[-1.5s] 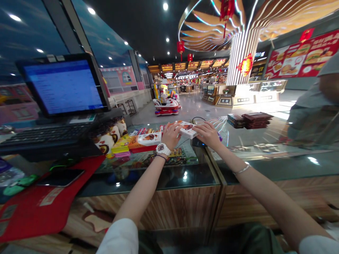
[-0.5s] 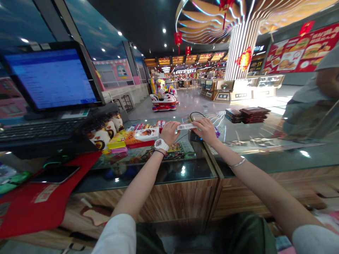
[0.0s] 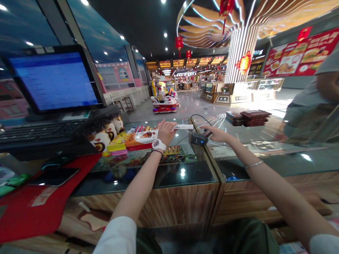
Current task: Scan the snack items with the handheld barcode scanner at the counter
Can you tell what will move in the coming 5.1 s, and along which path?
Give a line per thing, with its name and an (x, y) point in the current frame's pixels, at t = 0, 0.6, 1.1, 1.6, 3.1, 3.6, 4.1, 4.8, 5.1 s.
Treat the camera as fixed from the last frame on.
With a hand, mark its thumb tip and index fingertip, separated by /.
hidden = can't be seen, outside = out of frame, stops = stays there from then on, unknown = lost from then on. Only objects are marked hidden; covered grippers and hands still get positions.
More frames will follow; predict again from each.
white and orange snack box: (180, 127) (177, 126) (166, 123) (168, 123) (175, 126) (171, 124) (155, 130) (140, 136) (142, 139)
left hand: (176, 128)/(177, 126) (172, 130)/(173, 128) (165, 129)/(169, 127) (166, 130)/(170, 129) (172, 131)/(177, 129) (176, 130)/(182, 128) (145, 138)/(143, 129) (134, 141)/(132, 137) (135, 143)/(133, 139)
right hand: (210, 137)/(198, 128) (204, 140)/(196, 133) (197, 144)/(193, 137) (197, 143)/(193, 135) (208, 138)/(196, 135) (184, 132)/(180, 125) (174, 130)/(167, 128) (161, 142)/(156, 135) (161, 145)/(156, 138)

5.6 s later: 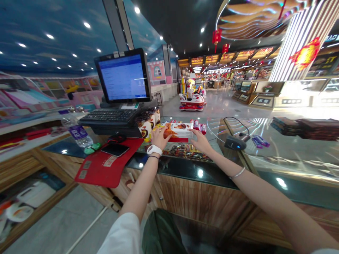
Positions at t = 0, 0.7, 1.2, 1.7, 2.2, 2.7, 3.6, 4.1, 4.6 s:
purple candy stick: (257, 143) (257, 143) (257, 143) (257, 143) (260, 136) (272, 130) (223, 127) (226, 128) (226, 128)
left hand: (170, 135)/(168, 128) (184, 135)/(182, 125) (234, 145)/(237, 136) (258, 149)/(259, 139) (261, 145)/(261, 137) (262, 142)/(267, 133) (217, 128)/(217, 127) (220, 131)/(219, 127) (220, 129)/(220, 127)
right hand: (192, 140)/(188, 130) (201, 136)/(197, 122) (243, 141)/(241, 130) (262, 143)/(265, 133) (265, 142)/(263, 137) (278, 136)/(274, 130) (229, 128)/(223, 124) (230, 130)/(227, 127) (230, 130)/(227, 127)

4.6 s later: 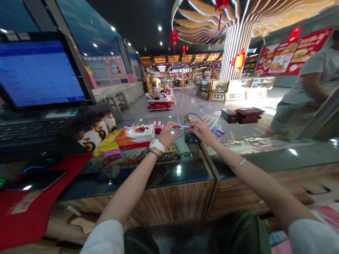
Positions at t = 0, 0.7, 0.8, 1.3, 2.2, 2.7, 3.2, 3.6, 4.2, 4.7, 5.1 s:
black handheld barcode scanner: (191, 138) (191, 138) (191, 138) (194, 138) (190, 129) (189, 129) (189, 130) (193, 136) stops
purple candy stick: (185, 128) (178, 125) (177, 124) (177, 126) (171, 123) (172, 123) (173, 123) (177, 126) (179, 127) (155, 131) (123, 134)
left hand: (180, 130)/(180, 128) (175, 128)/(174, 129) (174, 128)/(173, 128) (174, 130)/(173, 130) (169, 127)/(169, 128) (168, 128)/(169, 128) (170, 127)/(170, 127) (173, 128)/(172, 129) (174, 129)/(173, 130) (148, 136)/(148, 136) (127, 138)/(126, 138)
right hand: (189, 129)/(186, 126) (202, 126)/(194, 120) (205, 131)/(195, 121) (201, 138)/(191, 133) (191, 137)/(189, 129) (191, 137)/(189, 131) (196, 138)/(189, 130) (202, 139)/(192, 134) (187, 129)/(184, 122) (163, 134)/(157, 131) (151, 143)/(144, 135)

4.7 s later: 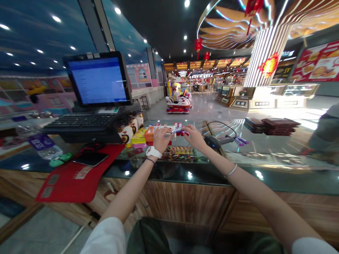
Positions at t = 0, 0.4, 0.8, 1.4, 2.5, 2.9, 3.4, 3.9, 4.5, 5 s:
purple candy stick: (177, 131) (150, 130) (148, 130) (150, 128) stops
purple candy stick: (239, 142) (239, 142) (239, 142) (239, 142) (239, 142) (239, 142) (239, 142) (245, 139) (243, 132) (218, 123)
left hand: (172, 134)/(171, 134) (153, 134)/(153, 133) (152, 136)/(151, 134) (153, 136)/(152, 132) (219, 150)/(222, 138) (241, 151)/(244, 140) (238, 147)/(238, 140) (238, 147)/(239, 139) (234, 142)/(239, 133) (207, 131)/(213, 122)
right hand: (185, 134)/(180, 131) (173, 141)/(167, 132) (175, 144)/(171, 133) (175, 146)/(171, 133) (227, 148)/(225, 133) (242, 150)/(241, 136) (239, 147)/(236, 138) (245, 148)/(245, 145) (248, 138)/(245, 139) (223, 128)/(220, 128)

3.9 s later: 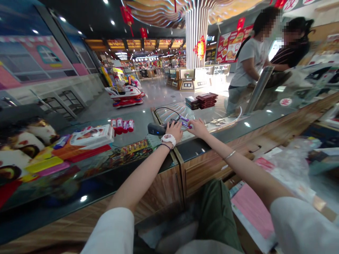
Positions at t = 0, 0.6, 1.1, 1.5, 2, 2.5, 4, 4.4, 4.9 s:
purple candy stick: (185, 121) (180, 117) (155, 114) (137, 120) (141, 122) (143, 123) (145, 124) (142, 121) (139, 123)
left hand: (182, 130)/(182, 123) (176, 127)/(178, 117) (147, 125)/(151, 113) (132, 124)/(133, 117) (135, 125)/(137, 121) (136, 125)/(138, 124) (141, 127)/(140, 124) (137, 126)/(136, 125) (137, 127)/(136, 126)
right hand: (187, 129)/(187, 127) (185, 121)/(184, 122) (162, 117)/(160, 118) (146, 121)/(143, 122) (149, 121)/(145, 121) (150, 121)/(146, 121) (150, 123)/(146, 119) (156, 121)/(148, 115) (168, 134)/(159, 130)

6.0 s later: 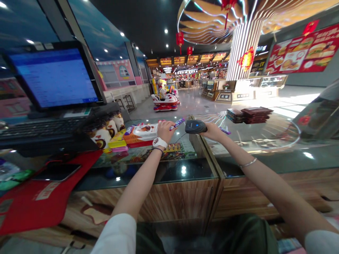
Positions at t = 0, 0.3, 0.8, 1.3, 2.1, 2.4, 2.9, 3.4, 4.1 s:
black handheld barcode scanner: (196, 127) (196, 126) (196, 127) (198, 134) (198, 136) stops
purple candy stick: (177, 123) (177, 123) (177, 123) (178, 123) (183, 125) (185, 123) (157, 127) (135, 131) (135, 136)
left hand: (176, 128)/(176, 127) (174, 128)/(175, 127) (175, 127)/(175, 127) (176, 127)/(176, 126) (180, 128)/(180, 128) (180, 127)/(180, 127) (157, 132)/(157, 132) (137, 136)/(136, 136) (138, 139)/(137, 136)
right hand: (197, 133)/(196, 127) (197, 132)/(196, 127) (199, 133)/(196, 125) (206, 133)/(196, 130) unknown

